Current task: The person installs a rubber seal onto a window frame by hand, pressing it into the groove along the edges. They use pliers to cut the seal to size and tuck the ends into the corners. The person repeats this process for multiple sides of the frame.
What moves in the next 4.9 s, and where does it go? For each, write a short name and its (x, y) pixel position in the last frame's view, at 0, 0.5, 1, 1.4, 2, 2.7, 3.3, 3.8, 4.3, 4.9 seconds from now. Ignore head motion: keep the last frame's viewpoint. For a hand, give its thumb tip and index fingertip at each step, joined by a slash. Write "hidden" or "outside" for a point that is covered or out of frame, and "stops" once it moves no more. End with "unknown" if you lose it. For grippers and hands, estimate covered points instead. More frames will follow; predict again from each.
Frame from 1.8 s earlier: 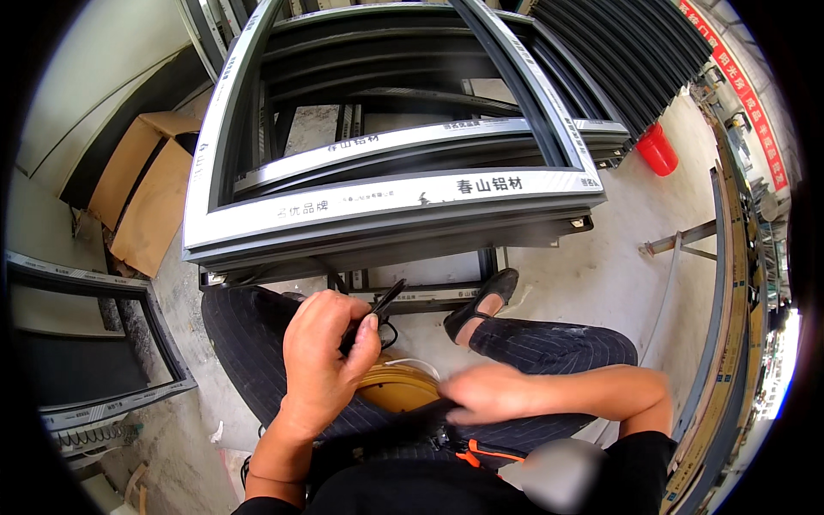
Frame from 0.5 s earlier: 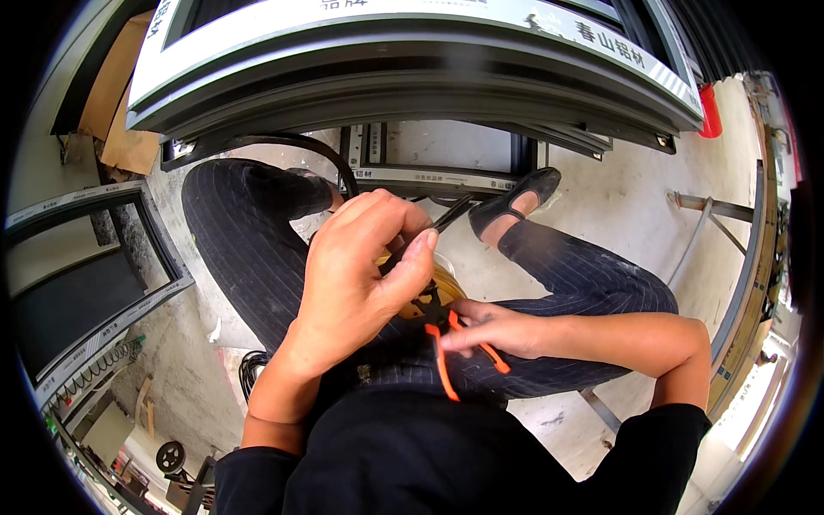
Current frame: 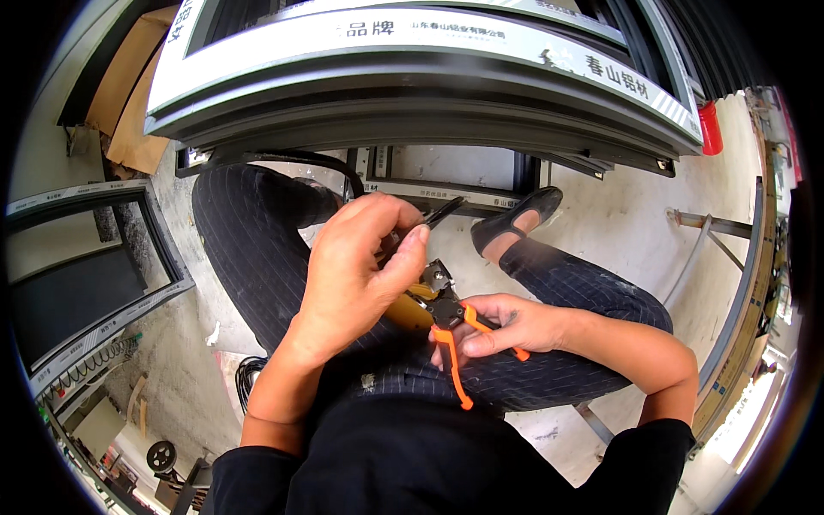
orange-handled pliers: (453, 322) (484, 284) (483, 240) (494, 267) (477, 298) (476, 297) (485, 285) (470, 337) (504, 401) (503, 391)
short black rubber seal: (354, 180) (344, 207) (339, 215) (332, 212) (330, 210) (326, 209) (326, 207) (320, 190) (365, 193) (394, 176)
left hand: (419, 235)/(410, 233) (425, 251)/(418, 253) (457, 251)/(455, 260) (423, 239)/(421, 251) (439, 262)/(428, 259) (443, 288)/(428, 285) (444, 282)/(424, 281) (450, 256)/(443, 238) (554, 269)/(580, 239) (535, 268)/(552, 223)
right hand: (471, 353)/(440, 340) (475, 314)/(482, 322) (474, 264)/(478, 249) (488, 306)/(456, 257) (464, 326)/(456, 280) (464, 319)/(460, 295) (471, 299)/(480, 281) (464, 354)/(463, 333) (495, 414)/(506, 396) (549, 240)/(535, 202)

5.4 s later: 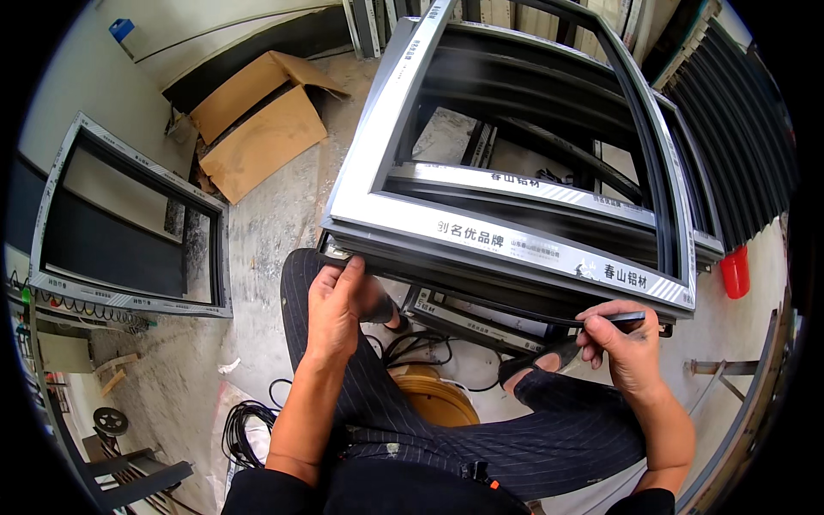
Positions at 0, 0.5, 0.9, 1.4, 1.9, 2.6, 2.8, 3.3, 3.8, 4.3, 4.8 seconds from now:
short black rubber seal: (483, 303) (490, 300) (503, 301) (520, 303) (533, 305) (523, 303) (518, 302) (529, 303) (593, 313) stops
left hand: (356, 256)/(363, 271) (378, 263)/(398, 281) (411, 273)/(428, 284) (468, 290)/(476, 302) (507, 293)/(510, 293) (549, 307)/(552, 310) (556, 309)/(559, 310) (355, 264)/(387, 289) (562, 334)/(587, 317) (554, 330)/(575, 316) (558, 331)/(585, 316)
right hand: (592, 320)/(584, 319) (586, 338)/(592, 329) (588, 333)/(592, 326) (592, 347)/(598, 321) (596, 346)/(595, 321) (595, 339)/(593, 317) (594, 339)/(592, 318) (601, 342)/(603, 322) (613, 342)/(615, 328) (607, 341)/(610, 334) (606, 339)/(610, 338)

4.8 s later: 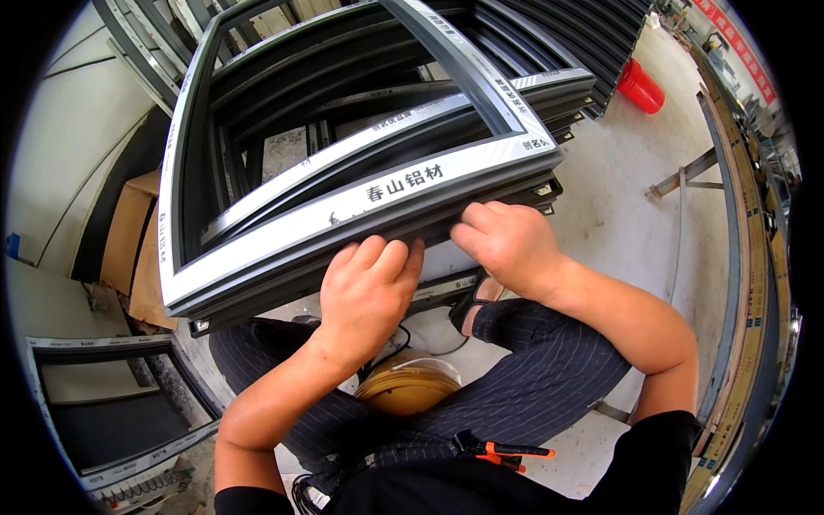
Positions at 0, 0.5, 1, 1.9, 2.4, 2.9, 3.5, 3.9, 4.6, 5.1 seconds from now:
short black rubber seal: (431, 236) (423, 234) (395, 254) hidden hidden hidden hidden hidden hidden hidden
aluminum window frame with white film: (332, 122) (332, 122) (332, 122) (332, 122) (332, 122) (297, 92) (207, 218) (194, 230) (175, 276) (173, 316)
left hand: (404, 274)/(420, 243) (422, 266)/(432, 242) (379, 302)/(392, 271) (340, 332)/(336, 308) (364, 303)/(378, 286) (273, 305)/(305, 295) (174, 392)/(196, 369) (155, 405)/(167, 396) (196, 376)/(203, 378) (193, 409)/(204, 399)
right hand: (473, 246)/(476, 243) (474, 243)/(473, 238) (443, 276)/(424, 255) (544, 209)/(546, 199) (567, 136)/(578, 125) (474, 149)/(493, 147) (234, 344)/(236, 319) (334, 111)/(372, 107) (308, 218)/(319, 197) (189, 365)/(197, 336)

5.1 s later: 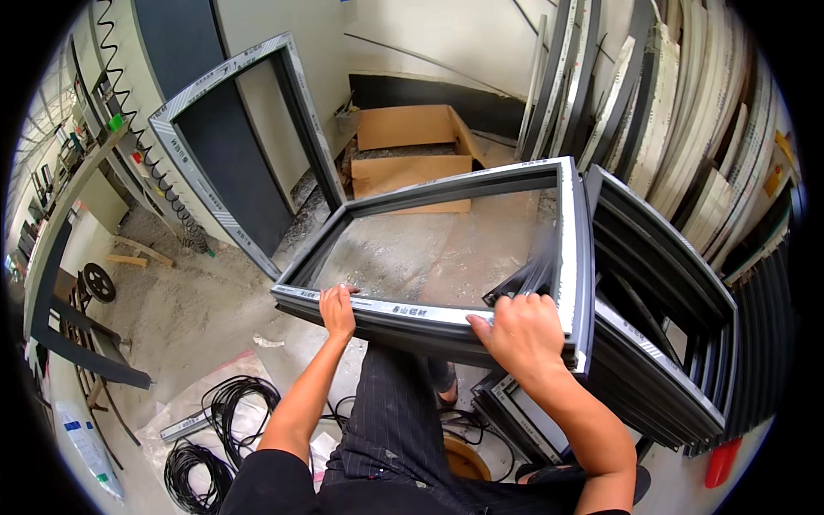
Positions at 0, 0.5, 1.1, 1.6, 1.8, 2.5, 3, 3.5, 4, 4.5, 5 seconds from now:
aluminum window frame with white film: (444, 251) (417, 267) (408, 275) (418, 277) (414, 249) (259, 176) (291, 196) stops
long black rubber seal strip: (463, 426) (463, 426) (463, 426) (463, 426) (463, 426) (463, 426) (463, 426) (463, 426) (442, 420) (463, 414) (552, 368)
left hand: (337, 287)/(348, 294) (321, 304)/(334, 312) (325, 323)/(319, 319) (326, 331)/(336, 330) (332, 308)/(342, 312) (285, 301)/(295, 305) (442, 268)/(445, 267) (485, 316)/(484, 322) (481, 328)/(474, 329) (483, 336)/(472, 334) (495, 385)/(479, 389)
right hand: (475, 318)/(510, 319) (517, 316)/(533, 294) (522, 326)/(521, 312) (511, 341)/(519, 322) (516, 287)/(516, 276) (418, 275)/(425, 249) (555, 424)/(553, 417) (513, 461)/(516, 461) (470, 453)/(465, 446) (469, 433)/(469, 436) (576, 387)/(563, 384)

